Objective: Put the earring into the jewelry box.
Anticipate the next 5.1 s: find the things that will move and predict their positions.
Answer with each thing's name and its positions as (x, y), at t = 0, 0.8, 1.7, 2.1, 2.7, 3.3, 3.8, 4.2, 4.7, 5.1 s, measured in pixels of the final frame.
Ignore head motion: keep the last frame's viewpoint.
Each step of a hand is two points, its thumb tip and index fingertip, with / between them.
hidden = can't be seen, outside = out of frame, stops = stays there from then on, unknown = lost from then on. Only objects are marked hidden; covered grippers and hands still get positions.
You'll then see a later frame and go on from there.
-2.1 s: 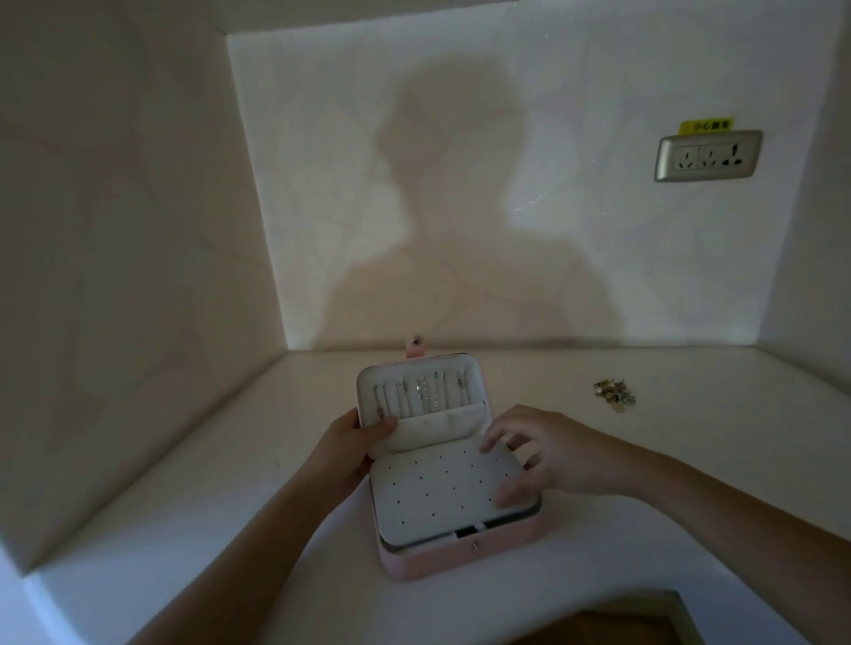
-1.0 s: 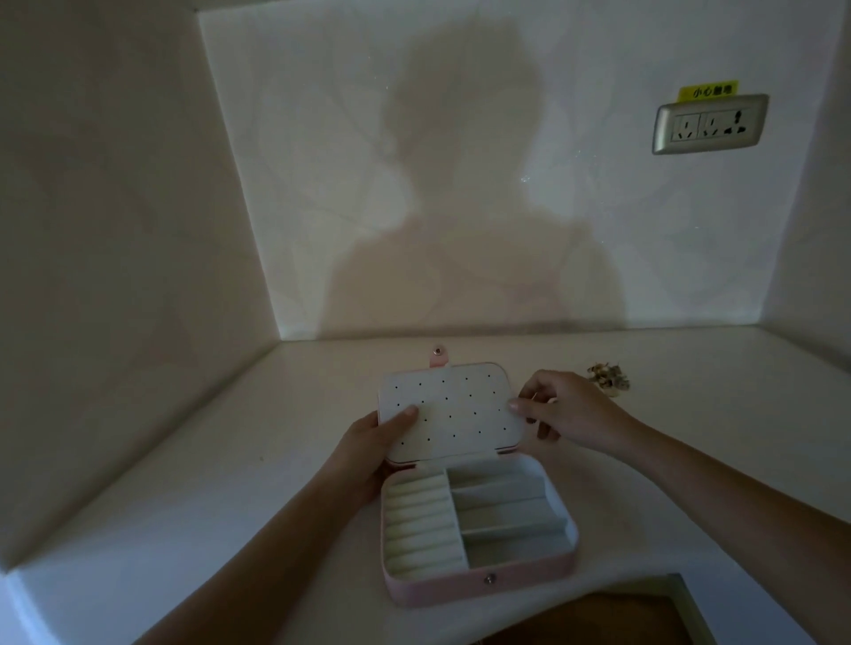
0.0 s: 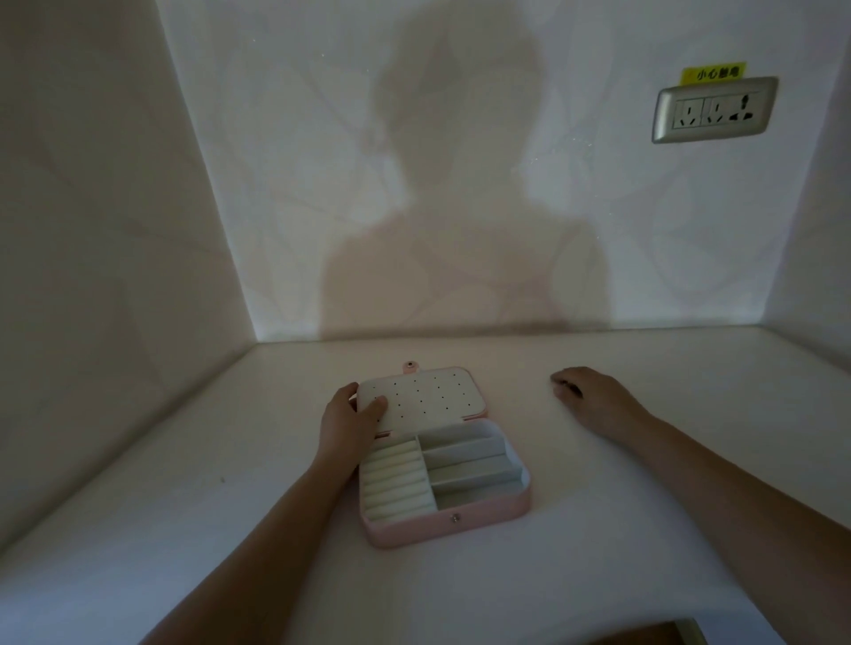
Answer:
pile of assorted earrings: (569, 387) (577, 489) stops
pearl drop earring: hidden hidden (535, 470) (506, 406) (405, 448) (409, 461) (432, 469) (417, 491) (381, 530) (395, 518)
round black and gold earring: hidden hidden hidden (511, 410) (475, 472) (436, 537) stops
left hand: (381, 398)/(358, 383) (346, 448)/(339, 431) (368, 441)/(380, 440) (400, 451)/(409, 446) (411, 457)/(406, 440) (417, 461)/(425, 449) (425, 479)/(424, 474) (414, 491)/(417, 479) (384, 523)/(386, 520) (395, 502)/(392, 502)
right hand: (558, 387)/(554, 378) (537, 489)/(526, 477) (540, 465)/(543, 472) (514, 401)/(507, 410) (408, 439)/(399, 449) (407, 463)/(405, 458) (435, 471)/(438, 451) (418, 488)/(440, 463) (476, 450)/(472, 450) (474, 455)/(468, 462)

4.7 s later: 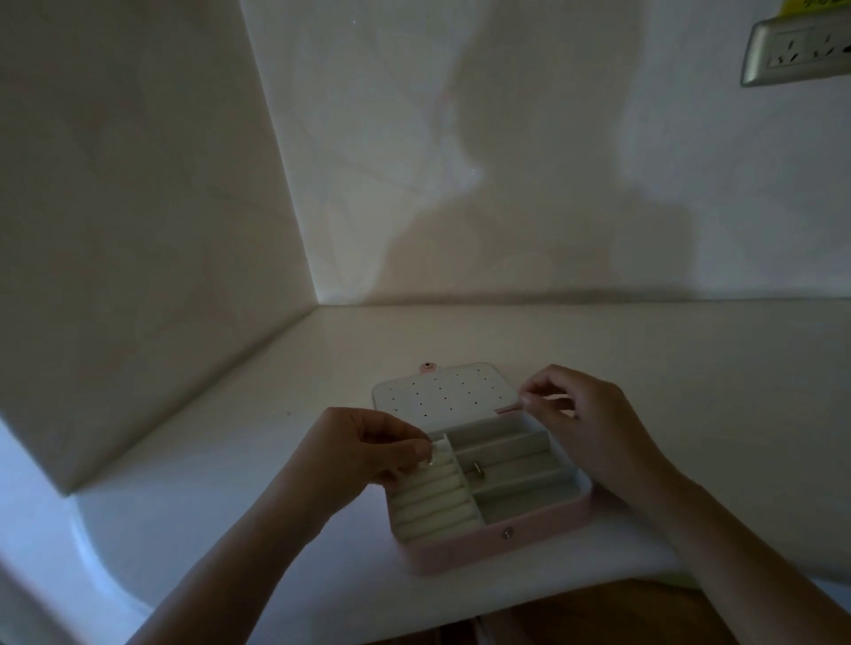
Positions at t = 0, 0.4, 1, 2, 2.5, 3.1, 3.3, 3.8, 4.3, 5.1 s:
pearl drop earring: (425, 456) (438, 451) (442, 443) hidden hidden hidden hidden (439, 440) stops
pearl drop earring: hidden hidden hidden hidden hidden (598, 408) (590, 395) (542, 351) (535, 342) (529, 328)
gold hoop earring: hidden hidden hidden hidden hidden hidden (598, 399) (552, 351) (546, 343) (535, 328)
left hand: (428, 449)/(431, 447) (439, 436)/(437, 436) (442, 427)/(435, 432) (515, 401)/(523, 403) (602, 420)/(614, 414) (605, 404)/(601, 401) (595, 389)/(598, 385) (545, 353)/(547, 341) (528, 340)/(532, 341) (525, 338)/(534, 331)
right hand: (520, 396)/(515, 396) (517, 401)/(511, 407) (516, 403)/(511, 405) (613, 411)/(609, 386) (611, 450)/(612, 411) (607, 441)/(610, 403) (606, 414)/(606, 383) (544, 372)/(535, 353) (531, 351)/(526, 337) (538, 338)/(530, 324)

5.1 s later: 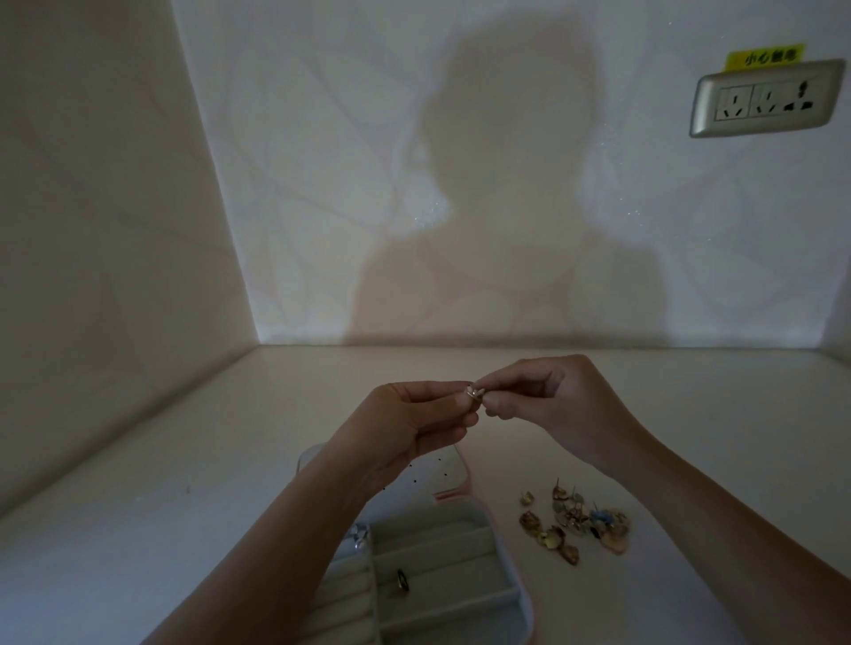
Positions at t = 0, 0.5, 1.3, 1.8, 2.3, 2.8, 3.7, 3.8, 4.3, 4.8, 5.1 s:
pearl drop earring: (473, 391) (475, 403) (477, 403) (471, 389) (473, 395) (475, 404) (321, 579) (329, 585) (345, 559) (350, 542) (349, 544)
gold hoop earring: (477, 395) (481, 404) (486, 419) (484, 419) (515, 480) (515, 480) hidden hidden hidden hidden hidden
left hand: (469, 403)/(480, 394) (480, 409)/(473, 406) (479, 407)/(481, 403) (470, 389)/(478, 387) (467, 398)/(475, 392) (479, 396)/(476, 397) (325, 570)/(342, 563) (335, 568)/(348, 569) (348, 540)/(353, 543) (348, 530)/(348, 534) (348, 526)/(342, 528)
right hand: (483, 404)/(474, 389) (478, 406)/(475, 393) (495, 440)/(475, 411) (490, 427)/(480, 407) (474, 422)/(474, 416) (475, 400)/(475, 395) (436, 462)/(429, 467) (437, 461)/(430, 467) (437, 467)/(432, 473) (433, 472)/(429, 476) (435, 475)/(430, 477)

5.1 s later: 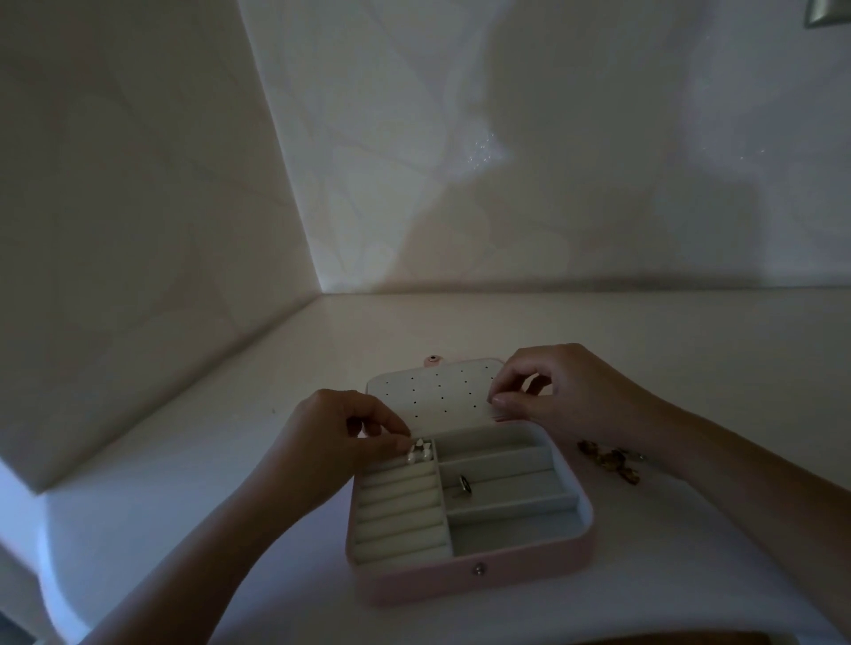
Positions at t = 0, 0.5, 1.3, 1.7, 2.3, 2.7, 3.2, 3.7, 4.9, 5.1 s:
round black and gold earring: (464, 485) (464, 485) (464, 485) (464, 485) (464, 485) (464, 485) hidden hidden (388, 400) (359, 416)
left hand: (413, 440)/(409, 440) (407, 438)/(417, 436) (415, 439)/(406, 455) (407, 443)/(420, 429) (428, 454)/(432, 446) (420, 455)/(435, 433) (421, 457)/(436, 434) (418, 442)/(434, 438) (383, 404)/(386, 397) (352, 418)/(359, 412)
right hand: (493, 400)/(488, 402) (493, 402)/(488, 404) (489, 406)/(487, 407) (490, 406)/(487, 407) (490, 408)/(487, 409) (473, 452)/(461, 443) (455, 493)/(437, 478) (453, 486)/(446, 483) (391, 399)/(397, 383) (379, 447)/(371, 442)

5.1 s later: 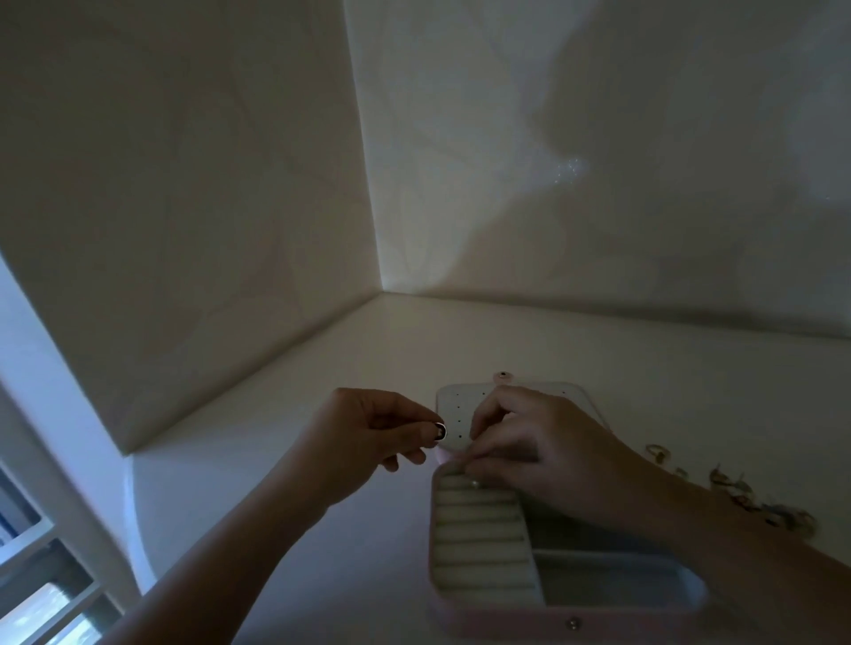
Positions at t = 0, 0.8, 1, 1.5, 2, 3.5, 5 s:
round black and gold earring: (439, 431) (462, 477) (466, 480) (467, 486) (463, 475) (474, 479) (474, 479)
left hand: (432, 431)/(440, 427) (464, 463)/(475, 466) (469, 465)/(485, 467) (478, 472)/(494, 474) (473, 460)/(484, 465) (480, 437)/(478, 442) (616, 465)/(631, 436)
right hand: (461, 468)/(449, 460) (491, 481)/(469, 470) (506, 468)/(493, 464) (506, 472)/(493, 466) (494, 478)/(471, 467) (586, 399)/(564, 401) (774, 485)/(744, 467)

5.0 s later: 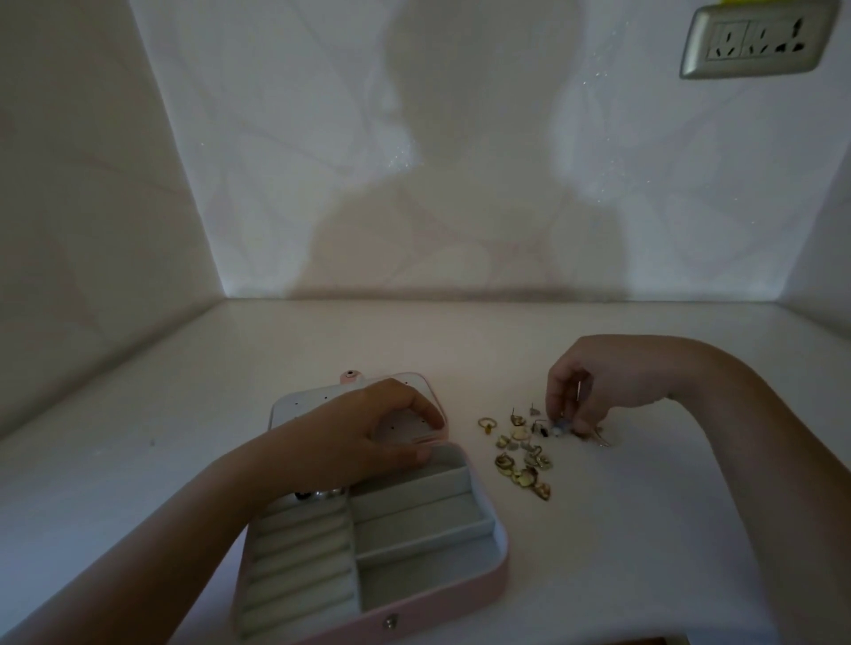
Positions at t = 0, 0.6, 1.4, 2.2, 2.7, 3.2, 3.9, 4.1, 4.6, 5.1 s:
small gold stud earring: (517, 419) (517, 419) (517, 419) (503, 416) (493, 413) (485, 416) stops
round black and gold earring: (505, 463) (505, 463) (505, 463) (505, 463) (505, 463) (505, 463) (505, 458) (520, 450) (523, 373) (496, 333)
left hand: (442, 446)/(455, 416) (432, 443)/(450, 420) (502, 400)/(515, 394) (502, 414)/(502, 411) (490, 411)/(494, 411) (485, 413)/(490, 412) (481, 418)/(494, 413) (479, 418)/(494, 413) (504, 380)/(509, 368) (491, 339)/(495, 332)
right hand: (572, 433)/(550, 423) (537, 428)/(528, 427) (549, 416)/(545, 409) (543, 416)/(528, 410) (562, 486)/(567, 467) (513, 491)/(544, 460) (499, 460)/(490, 455) (507, 449)/(506, 444) (515, 359)/(518, 380) (491, 318)/(486, 338)

